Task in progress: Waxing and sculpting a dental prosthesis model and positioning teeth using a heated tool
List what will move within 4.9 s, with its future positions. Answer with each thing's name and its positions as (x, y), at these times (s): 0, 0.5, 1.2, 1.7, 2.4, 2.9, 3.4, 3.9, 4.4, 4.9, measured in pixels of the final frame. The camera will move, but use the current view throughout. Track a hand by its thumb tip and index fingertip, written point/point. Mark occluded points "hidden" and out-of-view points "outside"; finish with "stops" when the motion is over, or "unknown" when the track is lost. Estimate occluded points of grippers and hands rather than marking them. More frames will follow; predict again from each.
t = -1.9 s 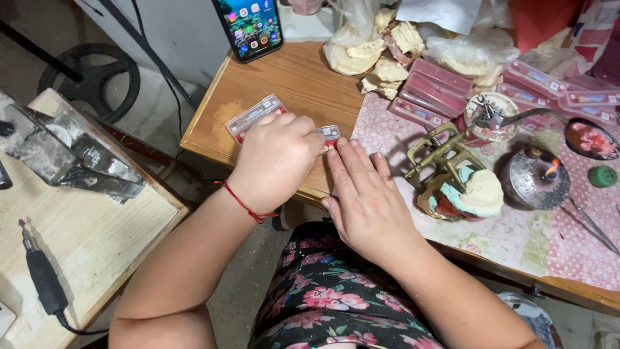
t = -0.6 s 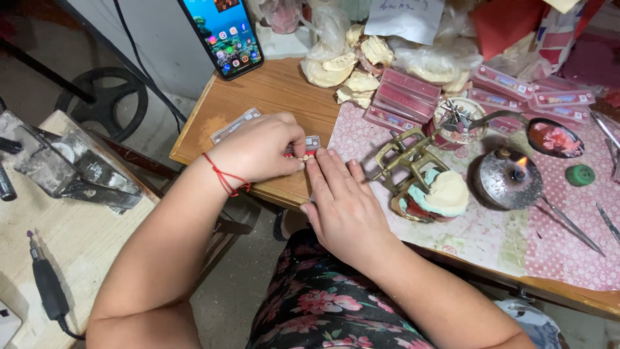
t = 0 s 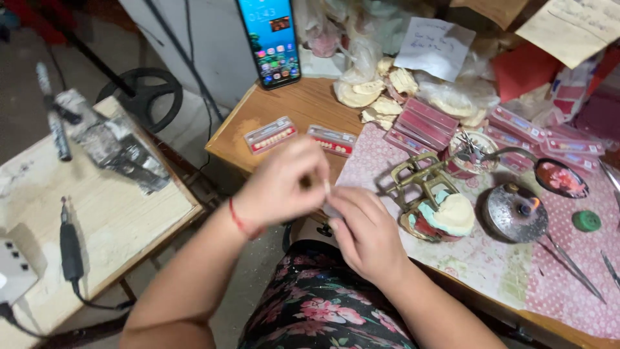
black rotary dental handpiece: (70, 247) (70, 247) (56, 244) (164, 260) (207, 252) (226, 261) (239, 248) (226, 260) stops
small artificial tooth: (326, 185) (269, 304) hidden hidden hidden hidden hidden (208, 267) stops
left hand: (326, 183)/(321, 180) (265, 311)/(263, 306) (95, 249)/(97, 246) (167, 297)/(164, 292) (35, 266)/(42, 263) (198, 266)/(197, 257) (214, 256)/(212, 249) (209, 267)/(204, 262) (214, 265)/(211, 263) (213, 264)/(211, 262)
right hand: (330, 219)/(327, 197) (268, 302)/(277, 312) (245, 282)/(223, 269) (160, 244)/(150, 248) (202, 231)/(208, 253) (210, 257)/(214, 266) (224, 248)/(231, 257) (214, 278)/(239, 263) (215, 275)/(242, 262) (219, 273)/(245, 259)

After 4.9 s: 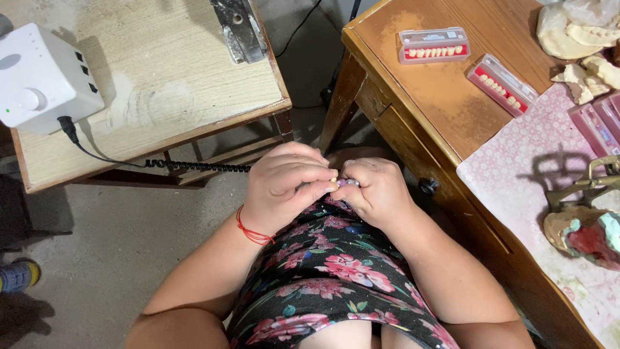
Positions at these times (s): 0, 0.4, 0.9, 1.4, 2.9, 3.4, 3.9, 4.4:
black rotary dental handpiece: (353, 183) (353, 179) (354, 178) (354, 180) (354, 172) (355, 176) (375, 168) (360, 185)
left hand: (335, 180)/(333, 177) (335, 176)/(332, 175) (335, 175)/(334, 170) (337, 175)/(335, 171) (335, 171)/(335, 170) (336, 171)/(337, 172) (332, 168)/(336, 162) (332, 174)/(336, 166)
right hand: (331, 191)/(348, 186) (332, 185)/(350, 182) (332, 180)/(349, 180) (331, 178)/(346, 183) (332, 172)/(348, 181) (333, 176)/(346, 183) (339, 169)/(340, 174) (339, 178)/(339, 177)

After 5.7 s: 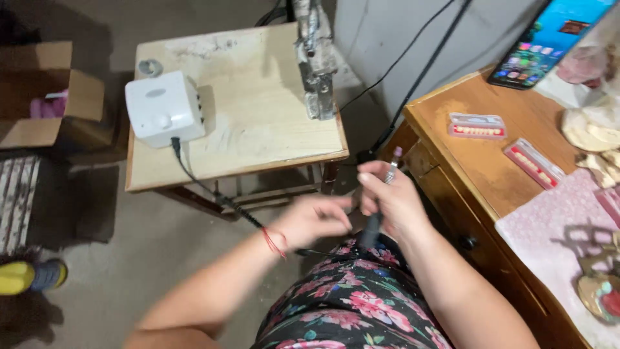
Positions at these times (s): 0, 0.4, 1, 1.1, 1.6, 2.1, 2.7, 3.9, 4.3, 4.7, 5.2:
black rotary dental handpiece: (380, 206) (274, 138) (265, 118) hidden hidden hidden hidden hidden hidden hidden hidden
brass articulator with dental models: (599, 276) (599, 276) (599, 276) (599, 276) (599, 276) outside outside outside outside outside outside
left hand: (345, 223)/(346, 218) (280, 168)/(279, 164) (311, 139)/(308, 133) (386, 160)/(383, 154) (578, 212)/(580, 211) outside outside outside outside outside outside
right hand: (360, 177)/(362, 169) (350, 190)/(368, 166) outside outside outside outside outside outside outside outside outside

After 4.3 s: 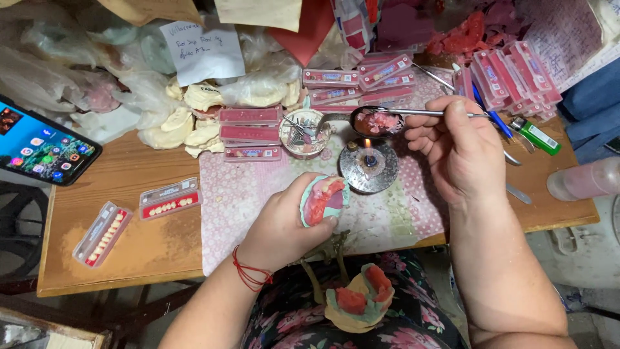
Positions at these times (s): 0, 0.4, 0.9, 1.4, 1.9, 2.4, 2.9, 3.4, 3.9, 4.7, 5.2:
thin metal wax spatula: (436, 113) (457, 126) (466, 150) (428, 176) (378, 225) (447, 149) (442, 154) (457, 163) (424, 164) (370, 231) (393, 217)
left hand: (334, 221)/(333, 190) (331, 222)/(334, 193) (330, 221)/(329, 192) (328, 225)/(326, 196) (326, 224)/(323, 202) (333, 221)/(329, 191) (334, 223)/(333, 185) (332, 222)/(333, 185) (333, 221)/(330, 190) (333, 222)/(330, 191) (331, 223)/(328, 196)
right hand: (454, 101)/(433, 107) (487, 114)/(457, 120) (488, 141)/(456, 142) (459, 169)/(431, 170) (401, 236)/(386, 228) (474, 146)/(448, 141) (464, 152)/(439, 150) (477, 158)/(448, 154) (454, 155)/(429, 160) (400, 246)/(382, 231) (433, 233)/(406, 218)

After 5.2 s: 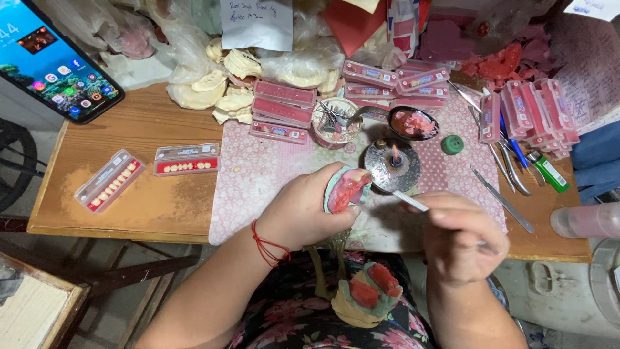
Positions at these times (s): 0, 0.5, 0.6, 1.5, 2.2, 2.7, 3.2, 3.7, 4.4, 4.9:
brass articulator with dental models: (346, 242) (344, 246) (344, 246) (344, 246) (340, 247) (332, 246) (201, 273) (126, 348) outside (173, 301)
thin metal wax spatula: (431, 212) (451, 176) (451, 177) (480, 172) (501, 182) (440, 191) (456, 184) stops
left hand: (354, 213)/(353, 187) (352, 217)/(355, 183) (353, 217)/(356, 184) (352, 215)/(356, 190) (349, 217)/(352, 193) (337, 215)/(345, 177) (197, 235)/(201, 202) (116, 307)/(120, 253) (97, 321)/(85, 267) (175, 263)/(171, 206)
right hand: (463, 236)/(434, 218) (474, 171)/(451, 171) (475, 171)/(453, 171) (491, 168)/(481, 166) (511, 185)/(488, 177) (451, 198)/(448, 191) (360, 264)/(361, 228) (256, 276)/(278, 192) (236, 183)/(226, 184) (248, 167)/(249, 168)

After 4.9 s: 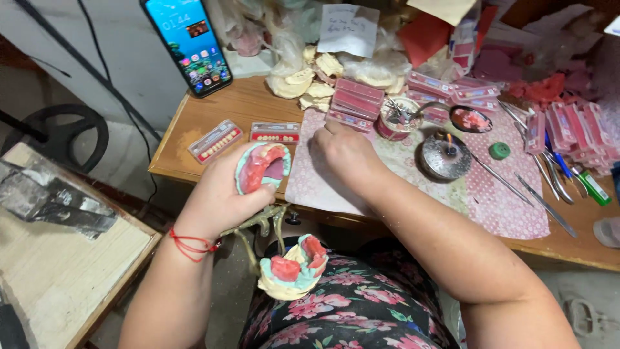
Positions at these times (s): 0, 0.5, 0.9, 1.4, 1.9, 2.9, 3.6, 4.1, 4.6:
brass articulator with dental models: (268, 221) (285, 213) (298, 212) (340, 213) (389, 207) (379, 203) (379, 203) stops
left hand: (275, 190)/(278, 147) (291, 185)/(295, 148) (305, 185)/(309, 148) (355, 190)/(371, 156) (414, 193)/(431, 179) (414, 189)/(421, 176) stops
right hand: (322, 142)/(321, 143) (325, 150)/(321, 143) (326, 147)/(328, 146) (397, 190)/(394, 187) (455, 209)/(464, 203) (442, 175)/(447, 171) (430, 180)/(435, 174) (431, 178)/(435, 176) (431, 177)/(434, 170)

